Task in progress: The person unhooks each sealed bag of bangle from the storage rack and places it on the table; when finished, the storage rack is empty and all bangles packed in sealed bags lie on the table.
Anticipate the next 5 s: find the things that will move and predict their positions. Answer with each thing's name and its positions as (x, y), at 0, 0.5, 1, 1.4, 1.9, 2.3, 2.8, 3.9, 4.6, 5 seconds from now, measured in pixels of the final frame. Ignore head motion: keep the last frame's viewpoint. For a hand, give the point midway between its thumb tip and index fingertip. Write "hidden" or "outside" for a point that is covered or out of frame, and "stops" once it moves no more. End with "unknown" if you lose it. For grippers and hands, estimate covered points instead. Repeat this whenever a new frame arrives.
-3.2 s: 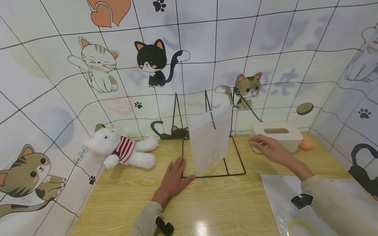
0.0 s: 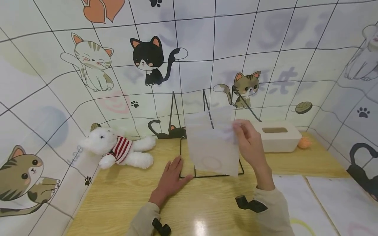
sealed bag with pink bangle: (213, 146) (216, 151) (216, 152) (217, 152) (218, 154) (217, 154) (214, 159) (222, 180) (229, 190) (234, 192)
right hand: (236, 125) (237, 127) (238, 127) (239, 127) (239, 128) (239, 129) (230, 136) (237, 154) (244, 157) (245, 160)

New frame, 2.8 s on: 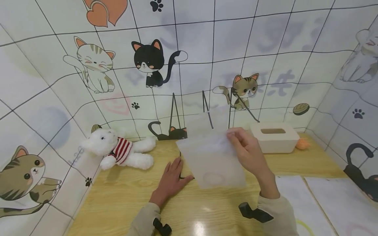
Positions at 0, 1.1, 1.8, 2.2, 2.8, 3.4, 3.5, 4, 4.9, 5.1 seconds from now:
sealed bag with pink bangle: (213, 159) (222, 180) (228, 190) (233, 192) (236, 199) (239, 205) (239, 206) (240, 209) stops
right hand: (229, 136) (236, 154) (243, 157) (244, 160) (247, 166) (251, 174) (252, 175) (253, 180) stops

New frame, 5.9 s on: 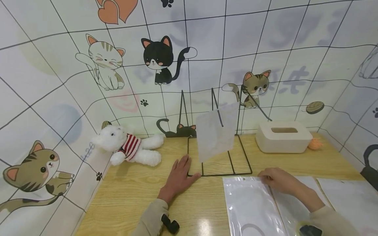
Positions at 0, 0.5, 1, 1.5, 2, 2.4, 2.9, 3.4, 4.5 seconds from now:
right hand: (262, 181) (263, 177) (261, 156) (254, 133) (248, 118) (241, 111) (242, 118) (242, 118) (241, 124)

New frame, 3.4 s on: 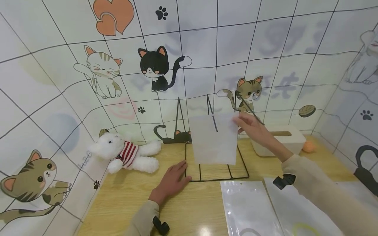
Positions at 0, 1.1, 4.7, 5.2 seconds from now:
sealed bag with white bangle: (214, 139) (215, 140) (196, 203) (198, 208)
right hand: (236, 122) (235, 127) (216, 172) (217, 181)

